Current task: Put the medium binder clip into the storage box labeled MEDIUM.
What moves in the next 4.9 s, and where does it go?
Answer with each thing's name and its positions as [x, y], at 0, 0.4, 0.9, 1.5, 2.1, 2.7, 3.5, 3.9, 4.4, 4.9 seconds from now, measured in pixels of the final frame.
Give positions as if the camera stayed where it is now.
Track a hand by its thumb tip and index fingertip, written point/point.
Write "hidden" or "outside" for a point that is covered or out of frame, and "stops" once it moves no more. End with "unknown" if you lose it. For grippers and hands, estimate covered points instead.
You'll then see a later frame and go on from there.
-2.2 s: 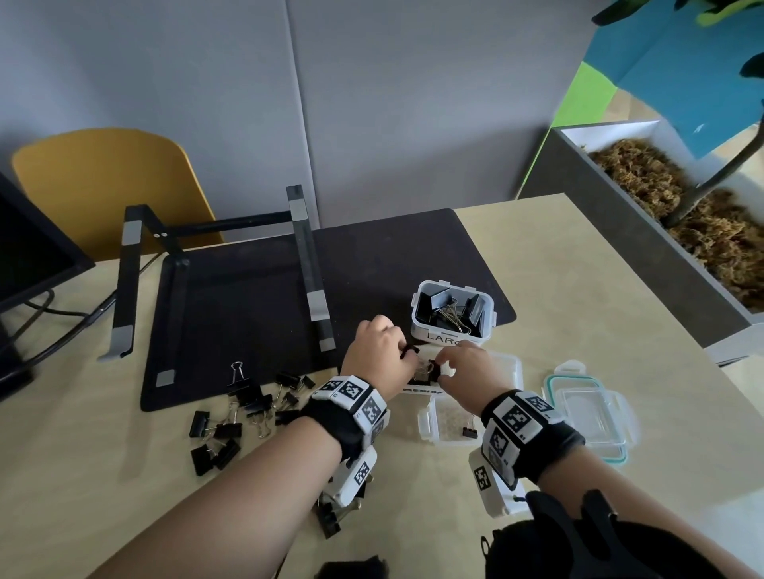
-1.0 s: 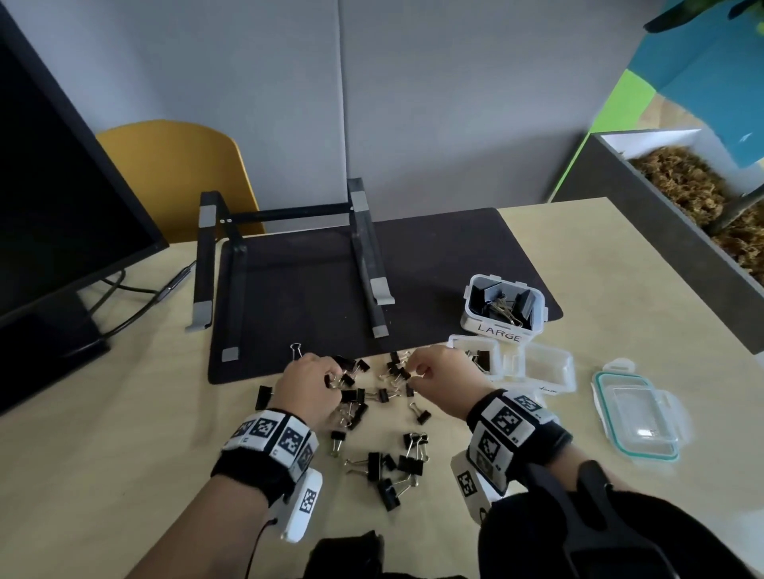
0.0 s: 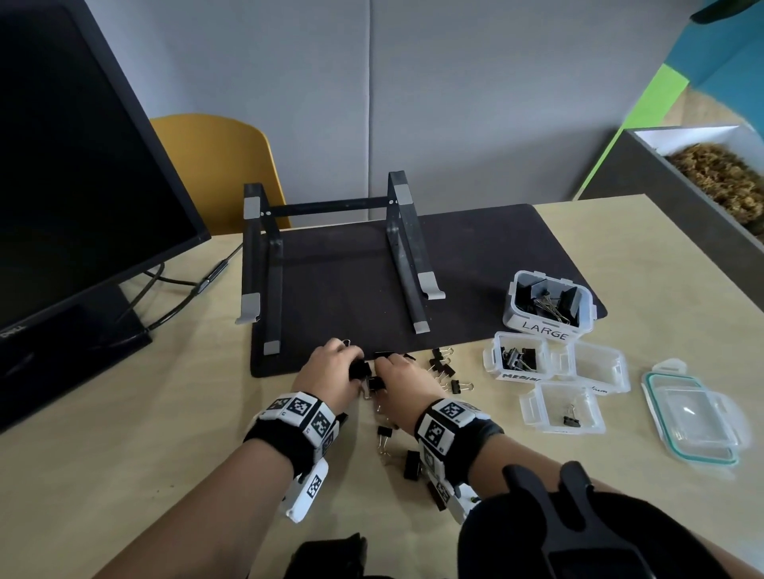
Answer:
medium black binder clip: [358, 369] [371, 370] [381, 363] [470, 345] hidden hidden hidden hidden hidden hidden
medium black binder clip: [376, 383] [404, 376] [490, 342] [535, 360] hidden hidden hidden hidden hidden hidden
medium black binder clip: [412, 466] [412, 466] [412, 466] [412, 466] [412, 466] [412, 466] [414, 455] [446, 424] [531, 365] [589, 346]
medium black binder clip: [462, 458] [462, 458] [462, 458] [462, 458] [462, 458] [462, 458] [472, 443] [496, 417] [614, 366] [596, 370]
left hand: [355, 376]/[362, 356] [364, 375]/[378, 358] [384, 369]/[386, 362] [475, 346]/[470, 334] [508, 338]/[512, 342] [431, 374]/[431, 365] [424, 464]/[433, 450] [456, 435]/[457, 404] [552, 375]/[535, 375] [594, 351]/[587, 344]
right hand: [384, 388]/[380, 370] [403, 380]/[401, 371] [481, 344]/[477, 338] [546, 346]/[539, 333] [545, 356]/[533, 340] [503, 390]/[492, 382] [460, 453]/[471, 423] [491, 423]/[495, 401] [622, 369]/[615, 362] [613, 375]/[607, 355]

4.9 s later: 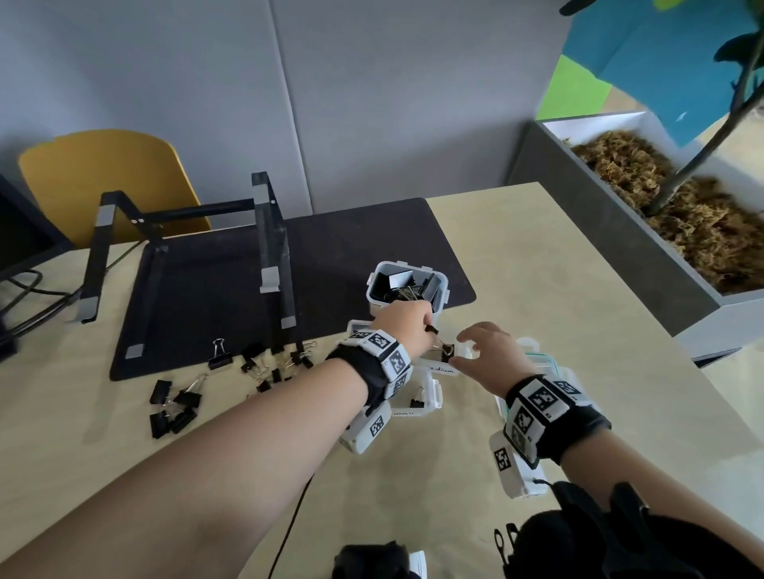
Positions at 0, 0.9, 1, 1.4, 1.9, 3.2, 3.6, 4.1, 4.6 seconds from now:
medium black binder clip: [273, 481] [273, 481] [273, 481] [269, 482] [280, 455] [447, 336] [437, 344] stops
medium black binder clip: hidden hidden hidden [261, 392] [264, 392] [306, 352] [331, 343] [349, 337] [359, 335]
left hand: [433, 334]/[429, 327] [284, 413]/[296, 413] [258, 429]/[273, 423] [230, 433]/[236, 430] [262, 392]/[280, 369] [310, 352]/[326, 343] [335, 342]/[348, 332] [355, 339]/[365, 331] [365, 338]/[375, 333]
right hand: [452, 356]/[456, 338] [354, 413]/[353, 400] [331, 433]/[329, 421] [271, 492]/[273, 459] [285, 468]/[285, 450] [445, 338]/[452, 344] [423, 343]/[419, 333] [437, 340]/[433, 333] [420, 351]/[423, 342]

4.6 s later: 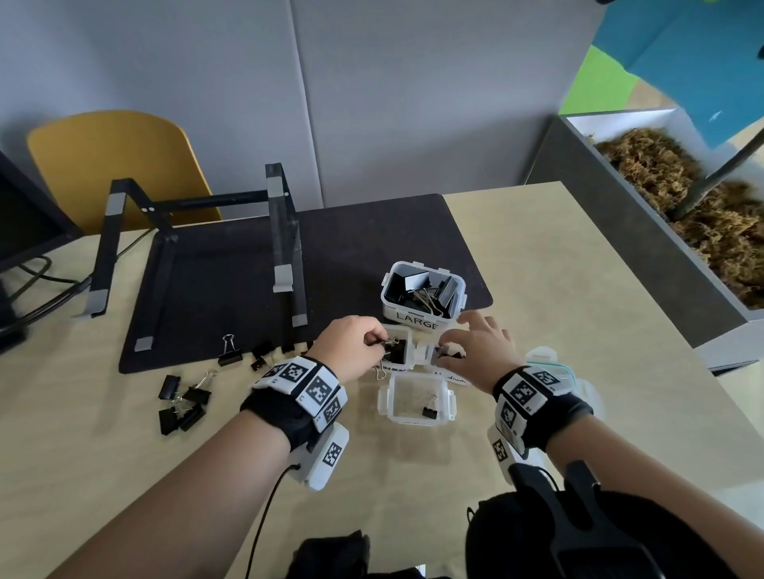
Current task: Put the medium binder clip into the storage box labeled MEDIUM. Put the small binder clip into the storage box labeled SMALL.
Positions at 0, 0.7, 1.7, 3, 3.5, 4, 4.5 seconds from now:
medium black binder clip: [374, 339] [444, 333] hidden hidden hidden hidden hidden
medium black binder clip: [229, 356] [229, 356] [229, 356] [229, 353] [343, 344] [462, 361] hidden
medium black binder clip: [197, 395] [197, 395] [197, 395] [205, 386] [295, 359] [391, 351] [451, 357]
left hand: [379, 343]/[389, 337] [445, 331]/[439, 329] [341, 373]/[340, 374] [203, 390]/[200, 374] [299, 365]/[301, 344] [399, 360]/[401, 338] [453, 363]/[447, 361]
right hand: [435, 357]/[437, 347] [473, 352]/[465, 347] [386, 367]/[383, 368] [234, 357]/[239, 346] [336, 348]/[339, 335] [467, 361]/[462, 355] [473, 364]/[469, 352]

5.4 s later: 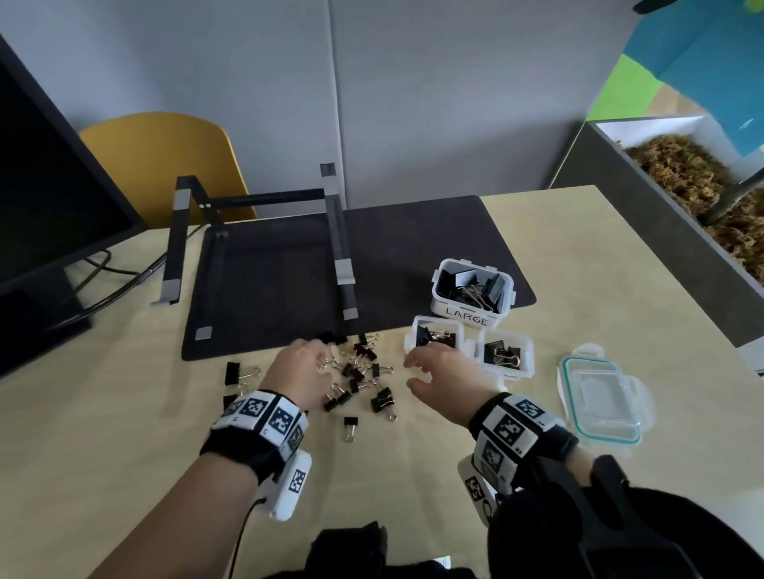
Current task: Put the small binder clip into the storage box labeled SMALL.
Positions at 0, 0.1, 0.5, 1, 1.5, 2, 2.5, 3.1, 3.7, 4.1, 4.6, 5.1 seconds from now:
medium black binder clip: [328, 339] [328, 339] [329, 339] [326, 343] [329, 341] [379, 341] [442, 324] hidden hidden hidden hidden hidden
small black binder clip: [383, 399] [383, 399] [380, 397] [380, 399] [363, 385] [460, 383] hidden hidden hidden hidden hidden hidden
medium black binder clip: [233, 374] [233, 374] [233, 374] [233, 374] [233, 374] [233, 374] [233, 374] [233, 374] [232, 377] [232, 374] [237, 371] [310, 355]
medium black binder clip: [251, 406] [251, 406] [251, 406] [251, 406] [251, 406] [251, 406] [251, 406] [251, 406] [251, 406] [251, 406] [267, 391] [361, 351]
left hand: [326, 372]/[329, 359] [319, 356]/[319, 340] [325, 344]/[322, 332] [331, 347]/[326, 337] [336, 343]/[334, 348] [384, 343]/[385, 351] [441, 323]/[436, 324] [385, 349]/[387, 341] [228, 392]/[240, 371] [232, 385]/[240, 364] [228, 377]/[240, 361] [311, 363]/[311, 345]
right hand: [407, 375]/[401, 362] [393, 385]/[387, 371] [379, 398]/[383, 385] [370, 396]/[368, 366] [368, 386]/[370, 378] [467, 383]/[469, 380] [478, 377]/[478, 373] [464, 353]/[449, 346] [337, 397]/[330, 388] [255, 414]/[250, 392] [261, 397]/[266, 375] [353, 357]/[359, 346]

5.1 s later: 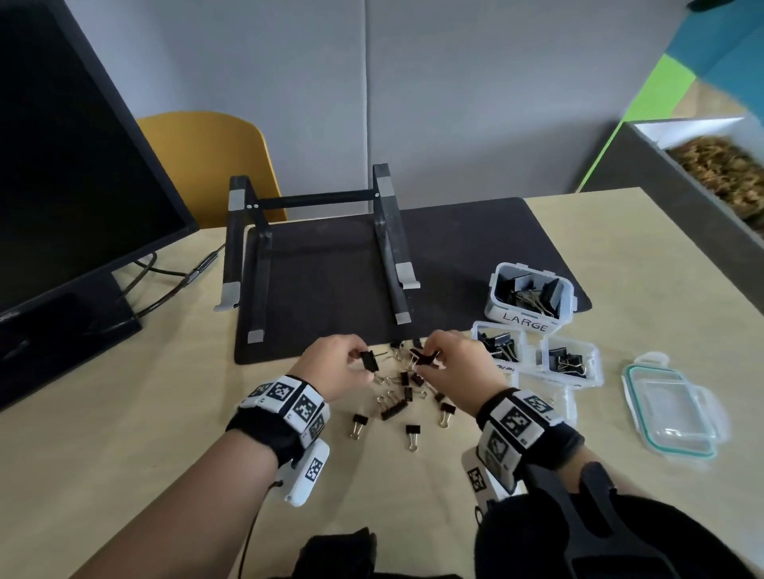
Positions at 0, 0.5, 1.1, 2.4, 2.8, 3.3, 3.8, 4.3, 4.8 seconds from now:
medium black binder clip: [369, 361] [444, 346] [483, 338] hidden hidden hidden hidden hidden hidden
medium black binder clip: [424, 357] [571, 353] [581, 360] hidden hidden hidden hidden hidden hidden
medium black binder clip: [299, 409] [299, 409] [299, 409] hidden [315, 411] [368, 395] [475, 376] [554, 362] [582, 360]
small black binder clip: [446, 411] [446, 411] [446, 411] [446, 411] [448, 410] [460, 404] [525, 402] hidden hidden
left hand: [374, 369]/[371, 350] [453, 356]/[446, 336] [488, 349]/[484, 328] [370, 389]/[375, 373] [321, 421]/[318, 395] [372, 400]/[375, 379] [470, 382]/[477, 368] [550, 367]/[549, 353] [570, 359]/[569, 354]
right hand: [419, 364]/[424, 352] [570, 358]/[570, 352] [582, 358]/[572, 357] [471, 385]/[459, 373] [439, 417]/[440, 397] [457, 404]/[458, 398] [564, 377]/[561, 368] [598, 370]/[587, 352] [595, 368]/[585, 348]

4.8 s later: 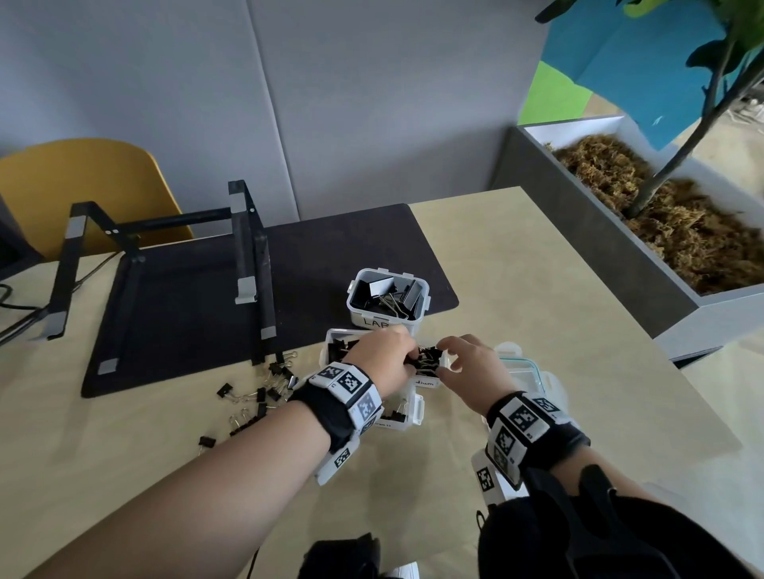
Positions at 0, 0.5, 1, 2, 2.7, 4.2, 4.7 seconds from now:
small black binder clip: hidden hidden hidden hidden hidden [288, 406] [304, 396]
small black binder clip: hidden hidden hidden hidden hidden [262, 381] [284, 384]
left hand: [412, 358]/[415, 354] [414, 361]/[420, 341] [409, 359]/[411, 331] [358, 340]/[366, 333] [327, 336]/[335, 341] [252, 394]/[273, 373] [280, 393]/[278, 382]
right hand: [439, 365]/[435, 346] [440, 359]/[428, 349] [441, 350]/[434, 344] [427, 349]/[413, 349] [358, 359]/[355, 347] [291, 403]/[289, 391] [301, 399]/[305, 389]

